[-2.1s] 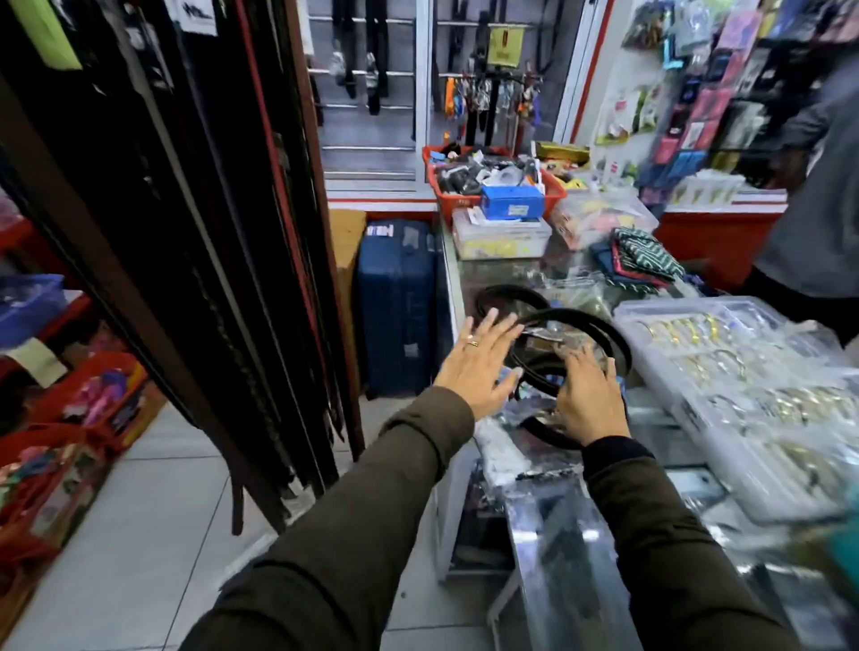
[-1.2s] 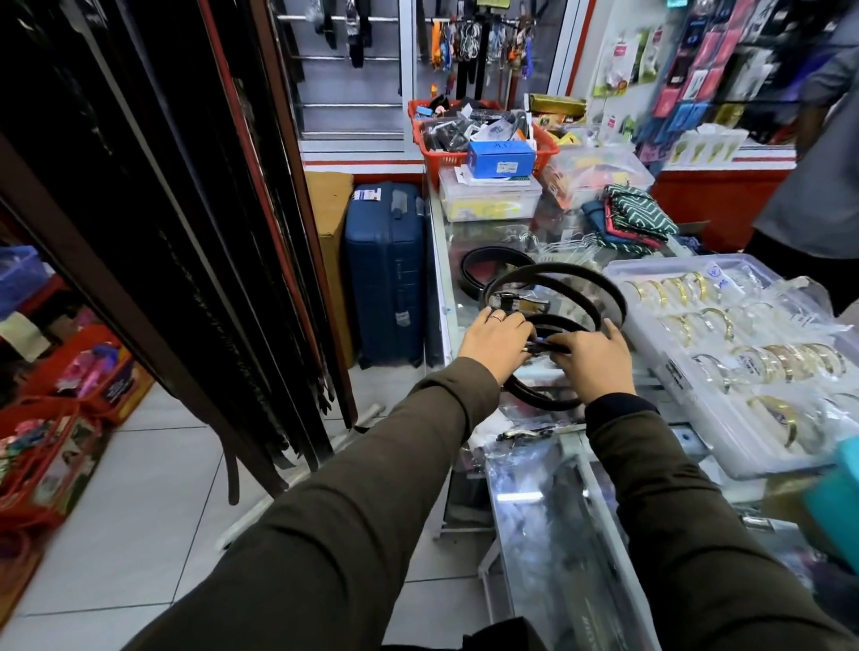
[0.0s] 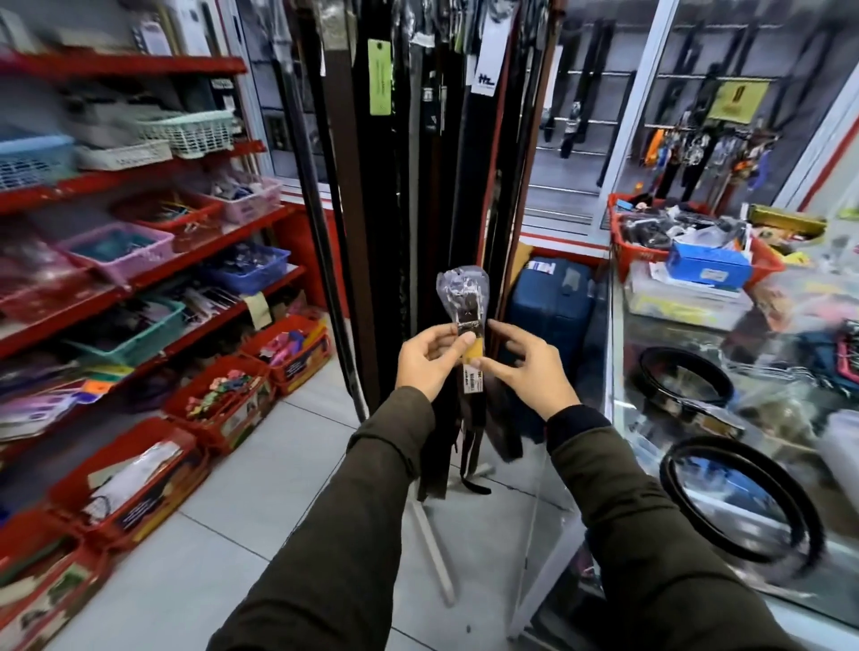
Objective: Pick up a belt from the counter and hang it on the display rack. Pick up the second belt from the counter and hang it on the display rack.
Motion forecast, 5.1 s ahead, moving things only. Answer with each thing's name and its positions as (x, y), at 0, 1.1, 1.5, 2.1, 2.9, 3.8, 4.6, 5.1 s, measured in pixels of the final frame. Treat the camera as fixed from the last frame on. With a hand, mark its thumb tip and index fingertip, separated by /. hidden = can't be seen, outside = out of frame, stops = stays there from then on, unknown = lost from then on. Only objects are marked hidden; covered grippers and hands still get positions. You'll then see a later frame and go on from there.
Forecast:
dark belt with plastic-wrapped buckle and barcode tag: (471, 376) (362, 229) (301, 171) (318, 193) (324, 207) stops
dark belt with silver buckle and yellow-white tag: (741, 503) (741, 503) (741, 503) (741, 503) (741, 503) (741, 497) (664, 443) (563, 402)
left hand: (468, 341)/(464, 331) (340, 119)/(343, 112) outside (281, 5)/(284, 2) (441, 220)/(430, 175) (712, 577)/(716, 507) (634, 452)/(618, 398) (556, 375)/(550, 362)
right hand: (473, 362)/(485, 329) (360, 111)/(360, 105) outside (306, 2)/(303, 6) (494, 231)/(508, 179) (722, 577)/(715, 523) (660, 471)/(654, 464) (565, 392)/(562, 370)

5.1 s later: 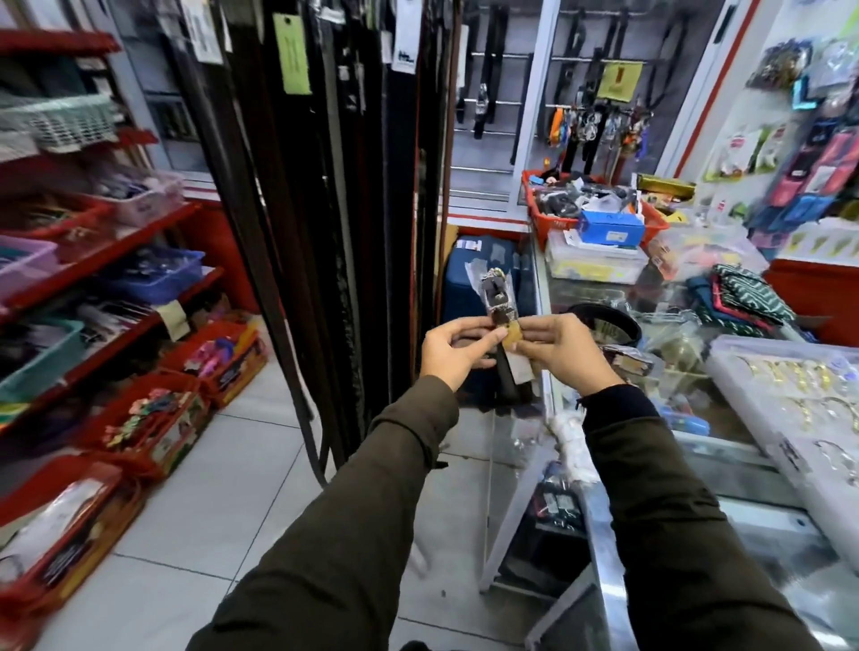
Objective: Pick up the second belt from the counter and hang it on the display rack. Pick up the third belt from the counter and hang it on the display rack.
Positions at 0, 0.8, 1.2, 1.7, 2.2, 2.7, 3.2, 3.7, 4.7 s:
dark belt with silver buckle and yellow-white tag: (510, 356) (394, 322) (296, 210) (241, 178) (264, 207) (249, 147) stops
black belt with wrapped buckle and yellow label: (607, 333) (607, 333) (607, 333) (607, 333) (607, 333) (607, 333) (607, 333) (609, 319) (572, 333)
left hand: (500, 335)/(494, 325) (382, 216)/(381, 207) (238, 27)/(236, 21) outside outside (332, 152)/(315, 76) (480, 290)/(475, 242) (579, 347)/(595, 323) (583, 348)/(574, 331)
right hand: (510, 349)/(505, 330) (399, 225)/(395, 210) (265, 45)/(268, 29) outside (226, 4)/outside (370, 150)/(369, 82) (524, 307)/(531, 263) (619, 371)/(624, 341) (594, 350)/(592, 350)

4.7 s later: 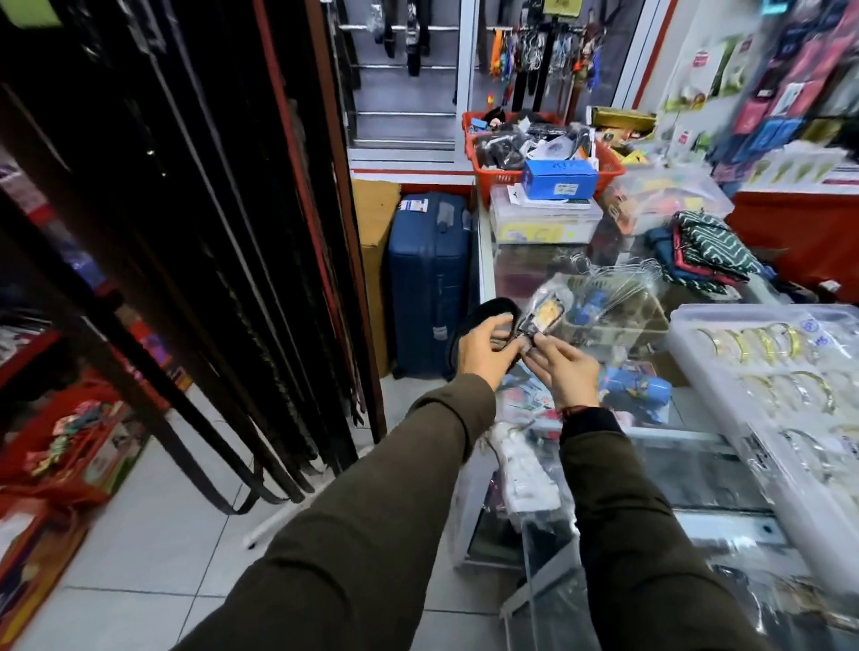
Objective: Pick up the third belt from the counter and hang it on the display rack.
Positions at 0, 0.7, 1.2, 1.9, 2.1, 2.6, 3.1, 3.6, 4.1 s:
black belt with wrapped buckle and yellow label: (507, 325) (353, 353) (272, 292) (247, 98) (258, 123) (215, 117) stops
left hand: (522, 341)/(512, 320) (358, 317)/(345, 307) (247, 169)/(238, 164) outside outside outside outside outside outside
right hand: (534, 342)/(535, 340) (370, 326)/(366, 306) (273, 164)/(272, 145) outside outside outside outside outside outside

